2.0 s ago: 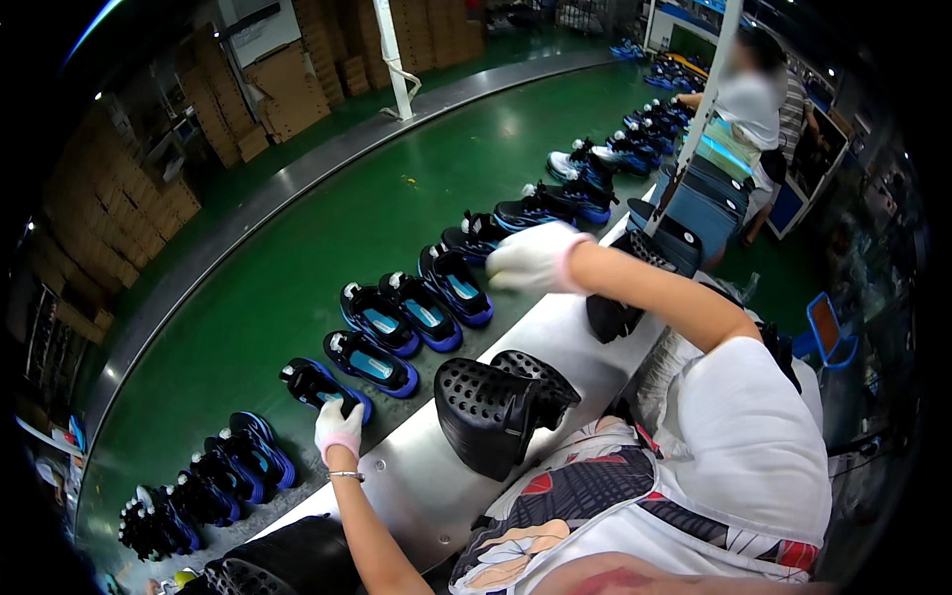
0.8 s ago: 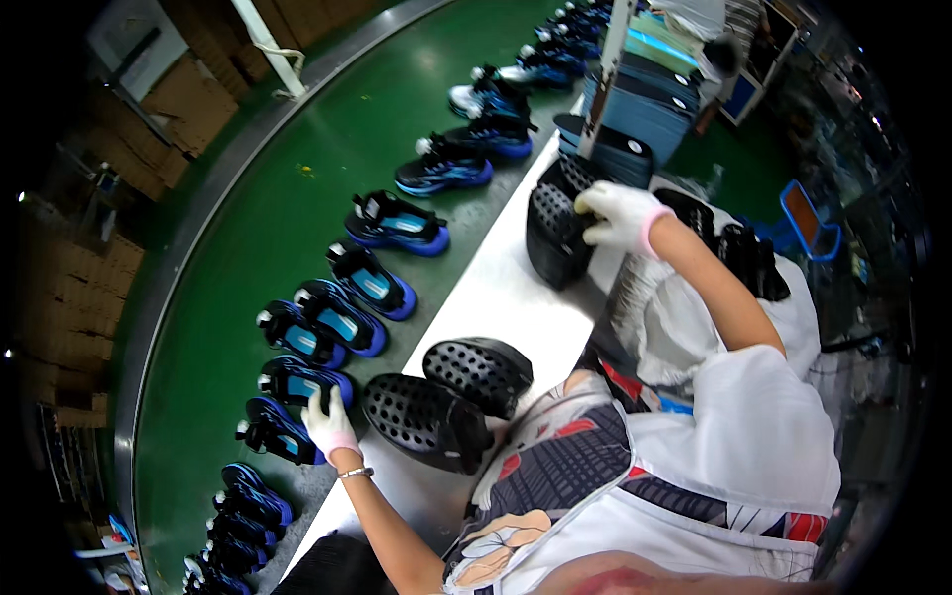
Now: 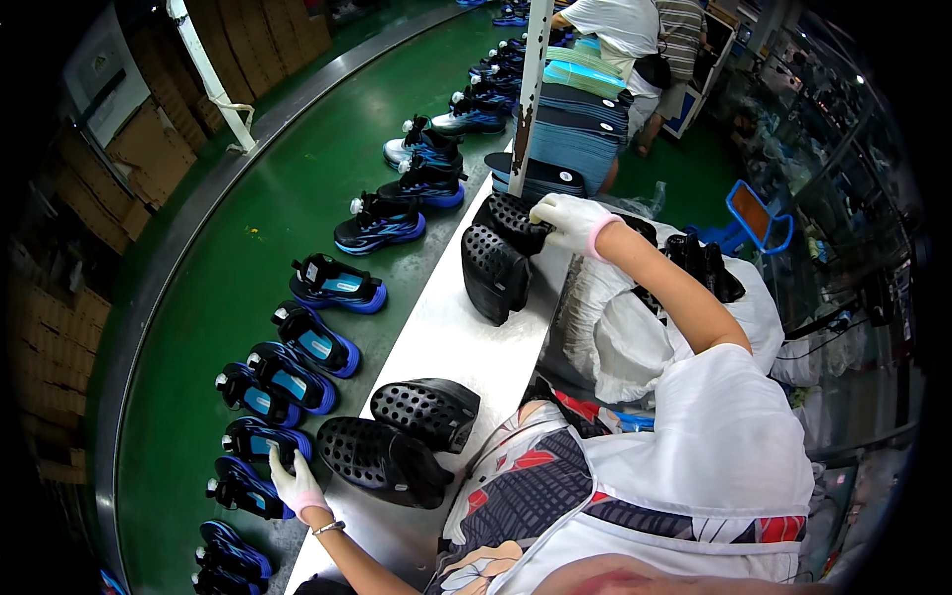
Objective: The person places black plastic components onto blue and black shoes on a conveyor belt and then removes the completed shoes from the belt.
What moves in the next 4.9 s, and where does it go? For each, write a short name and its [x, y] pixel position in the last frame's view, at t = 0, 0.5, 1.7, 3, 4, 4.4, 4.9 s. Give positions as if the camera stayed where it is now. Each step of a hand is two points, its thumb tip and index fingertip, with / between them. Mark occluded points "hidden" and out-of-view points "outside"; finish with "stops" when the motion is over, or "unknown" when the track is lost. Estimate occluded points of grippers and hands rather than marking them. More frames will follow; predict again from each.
black perforated plastic shoe insert: [515, 219] [519, 214] [237, 538] hidden hidden hidden hidden
black and blue sneaker: [266, 442] [265, 444] [214, 501] [230, 483] [226, 488] [238, 494] [238, 494]
black and blue sneaker: [259, 396] [259, 396] [259, 396] [259, 396] [259, 396] [244, 419] [285, 393]
black and blue sneaker: [292, 376] [292, 376] [292, 376] [292, 376] [292, 376] [292, 376] [301, 349]
left hand: [294, 454]/[269, 445] [297, 458]/[268, 450] [248, 521]/[242, 488] [296, 457]/[293, 460] [285, 461]/[285, 465] [271, 438]/[256, 436] [316, 405]/[311, 410]
right hand: [551, 238]/[537, 221] [561, 224]/[549, 208] [281, 514]/[264, 483] [264, 471]/[263, 458] [255, 465]/[254, 459] [315, 434]/[296, 434] [328, 371]/[313, 369]

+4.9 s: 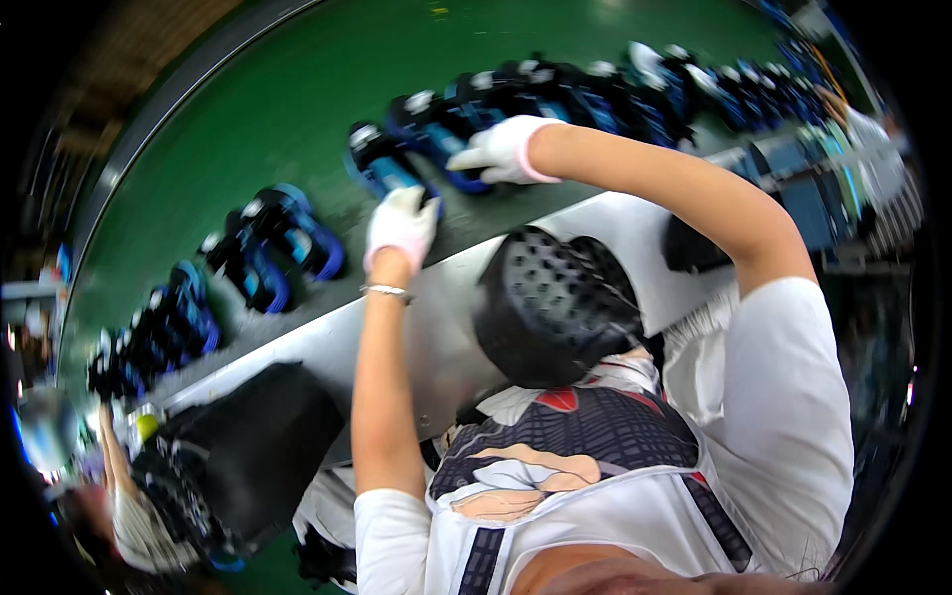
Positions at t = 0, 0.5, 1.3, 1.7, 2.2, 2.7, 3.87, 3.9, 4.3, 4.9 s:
black perforated plastic shoe insert: [690, 242] [690, 242] [706, 208] [648, 150] [365, 215] [341, 185] [349, 215] [354, 220] [330, 236] [308, 221]
black and blue sneaker: [390, 168] [370, 178] [345, 194] [356, 198] hidden hidden [306, 215] [306, 217] [284, 236] [278, 233]
black and blue sneaker: [437, 138] [372, 155] [372, 155] [372, 155] [372, 155] [372, 155] [372, 155] [372, 155] [372, 155] hidden
left hand: [430, 203]/[417, 204] [403, 204]/[389, 198] [370, 218]/[350, 208] [357, 197]/[333, 181] [303, 205]/[356, 153] [349, 187]/[303, 144] [359, 237]/[352, 229] [359, 239]/[351, 232] [356, 244]/[346, 233] [353, 244]/[342, 230]
right hand: [479, 182]/[458, 168] [731, 185]/[728, 173] [703, 254]/[719, 218] [661, 219]/[672, 153] [433, 278]/[403, 197] [415, 236]/[442, 203] [383, 229]/[410, 196] [381, 233]/[409, 199] [350, 237]/[376, 196] [312, 223]/[335, 191]

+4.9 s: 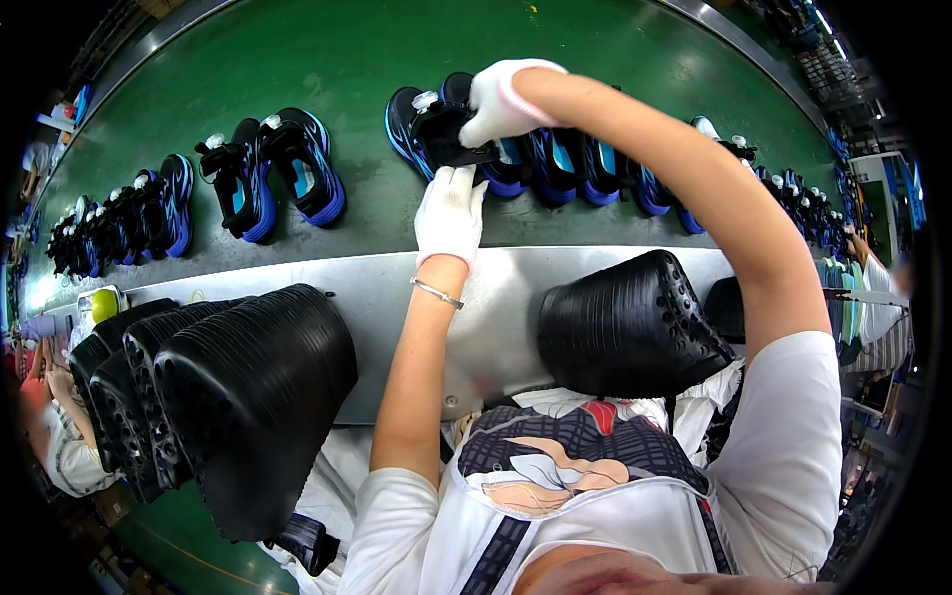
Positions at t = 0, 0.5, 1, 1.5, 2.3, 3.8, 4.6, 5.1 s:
black perforated plastic shoe insert: [770, 304] [770, 304] [770, 304] [770, 304] [767, 303] [546, 148] [457, 145] [445, 149]
black and blue sneaker: [418, 131] [400, 132] [367, 118] [362, 139] [308, 161] stops
black and blue sneaker: hidden hidden hidden [420, 107] [387, 131] hidden [406, 124] [376, 131]
left hand: [479, 185]/[472, 166] [464, 193]/[451, 198] [426, 190]/[406, 196] [416, 178]/[398, 176] [425, 159]/[404, 143] [548, 151]/[589, 136] [460, 161]/[495, 149] [444, 185]/[429, 163]
right hand: [471, 141]/[495, 125] [430, 166]/[421, 157] [374, 165]/[368, 155] [441, 157]/[430, 144] [797, 323]/[795, 319] [666, 244]/[657, 210] [504, 199]/[535, 173] [470, 158]/[505, 148]

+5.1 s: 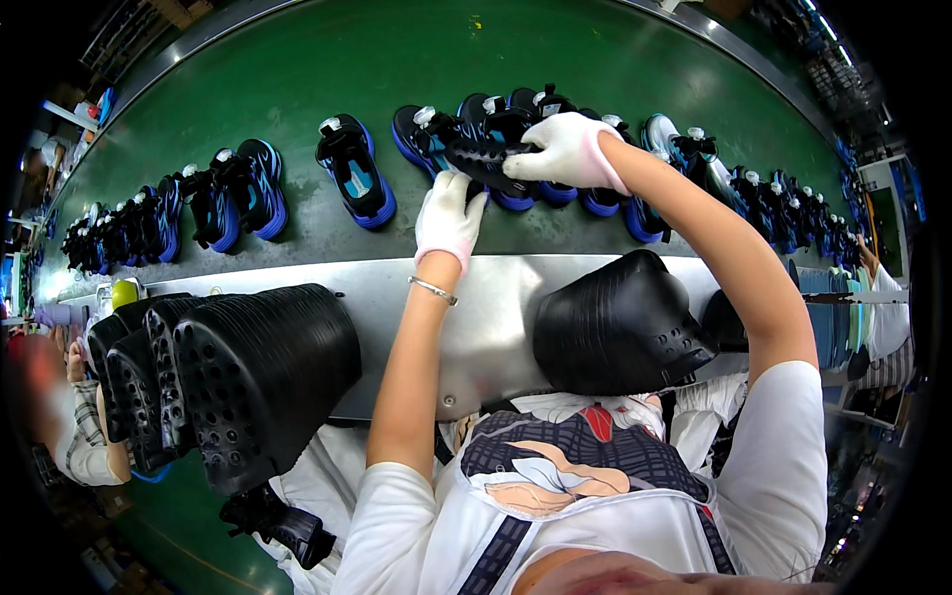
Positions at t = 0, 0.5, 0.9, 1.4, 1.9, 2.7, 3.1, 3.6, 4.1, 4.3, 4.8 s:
black perforated plastic shoe insert: [488, 164] [444, 152] [458, 151] hidden hidden hidden hidden hidden hidden hidden hidden
black perforated plastic shoe insert: [759, 309] [759, 309] [759, 309] [759, 309] [759, 309] [759, 309] [753, 308] [777, 307] [631, 183] [560, 189] [495, 167]
black and blue sneaker: [428, 143] [423, 141] [428, 141] [416, 141] [414, 142] [393, 161] stops
black and blue sneaker: [486, 125] [486, 125] [486, 125] [486, 125] [486, 125] [469, 147] [494, 148] [491, 128] stops
left hand: [486, 196]/[473, 176] [482, 195]/[471, 186] [485, 195]/[475, 189] [479, 196]/[469, 194] [476, 193]/[461, 189] [490, 185]/[472, 168] [509, 184]/[493, 171] [502, 186]/[478, 160] [565, 131]/[606, 143] [516, 119]/[574, 123] [444, 128]/[466, 126]
right hand: [515, 168]/[542, 164] [461, 156]/[480, 148] [474, 157]/[492, 153] [435, 152]/[439, 152] [432, 155]/[429, 152] [791, 264]/[787, 256] [755, 343]/[766, 317] [773, 343]/[789, 322] [685, 254]/[696, 191] [621, 241]/[615, 180] [529, 191]/[548, 181]

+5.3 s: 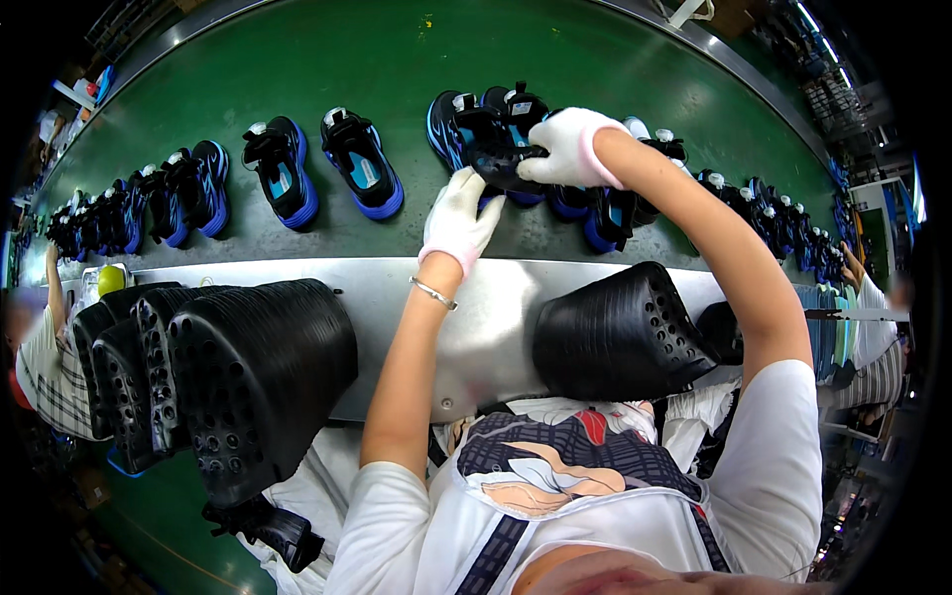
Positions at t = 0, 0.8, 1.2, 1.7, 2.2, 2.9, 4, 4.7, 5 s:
black perforated plastic shoe insert: [769, 316] [769, 316] [769, 316] [769, 316] [769, 316] [757, 323] [601, 206] [506, 182] [508, 184]
black and blue sneaker: [457, 131] [450, 137] [444, 138] [446, 133] [387, 144] stops
black and blue sneaker: [518, 116] [518, 116] [518, 116] [518, 116] [518, 116] [495, 147] [472, 131] stops
left hand: [502, 198]/[494, 178] [507, 189]/[486, 188] [501, 192]/[488, 187] [492, 187]/[477, 185] [480, 176]/[468, 151] [504, 182]/[488, 166] [585, 198]/[595, 163] [492, 172]/[513, 156] [511, 180]/[512, 180]
right hand: [528, 169]/[552, 156] [474, 148]/[474, 145] [483, 152]/[475, 144] [478, 153]/[489, 144] [781, 263]/[780, 256] [761, 356]/[765, 342] [678, 272]/[679, 244] [544, 215]/[564, 197] [540, 196]/[565, 189]

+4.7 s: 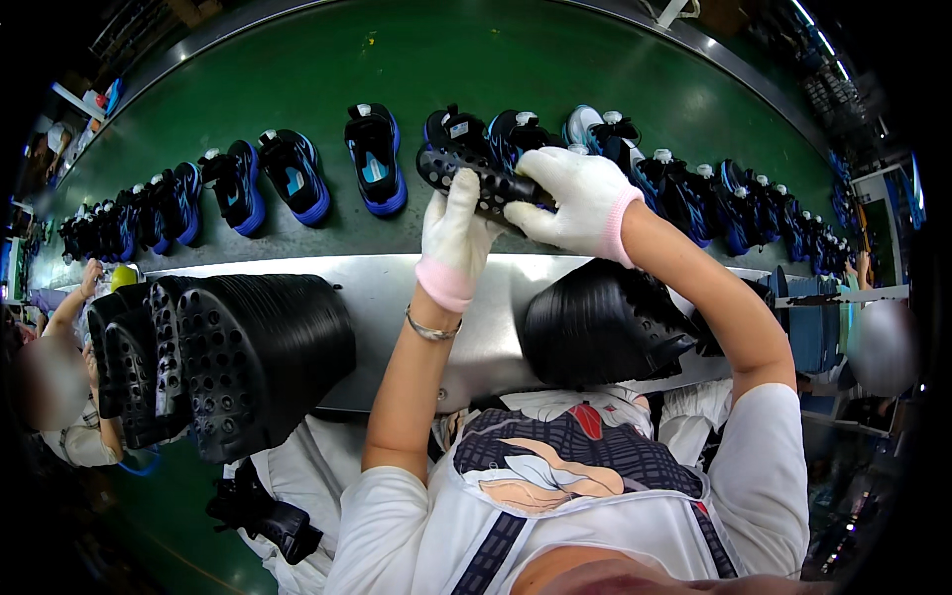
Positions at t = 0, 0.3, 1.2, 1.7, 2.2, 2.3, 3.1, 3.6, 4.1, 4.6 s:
black perforated plastic shoe insert: [479, 181] [483, 184] [468, 165] hidden hidden hidden hidden hidden hidden hidden
black and blue sneaker: [454, 134] [454, 134] [452, 155] [439, 151] [434, 154] [433, 153] [430, 165] [419, 146] [369, 161] [373, 163]
left hand: [460, 171]/[484, 157] [485, 180]/[490, 181] [504, 207]/[485, 201] [495, 209]/[480, 207] [491, 205]/[475, 203] [491, 206]/[472, 204] [436, 183]/[416, 197] [412, 181]/[403, 183] [377, 161]/[355, 155] [409, 155]/[377, 134]
right hand: [512, 208]/[535, 191] [510, 192]/[539, 185] [492, 157]/[531, 162] [448, 161]/[459, 163] [433, 143]/[450, 164] [436, 155]/[450, 165] [468, 177]/[463, 169] [449, 170]/[441, 166] [748, 259]/[745, 255] [763, 340]/[763, 336]

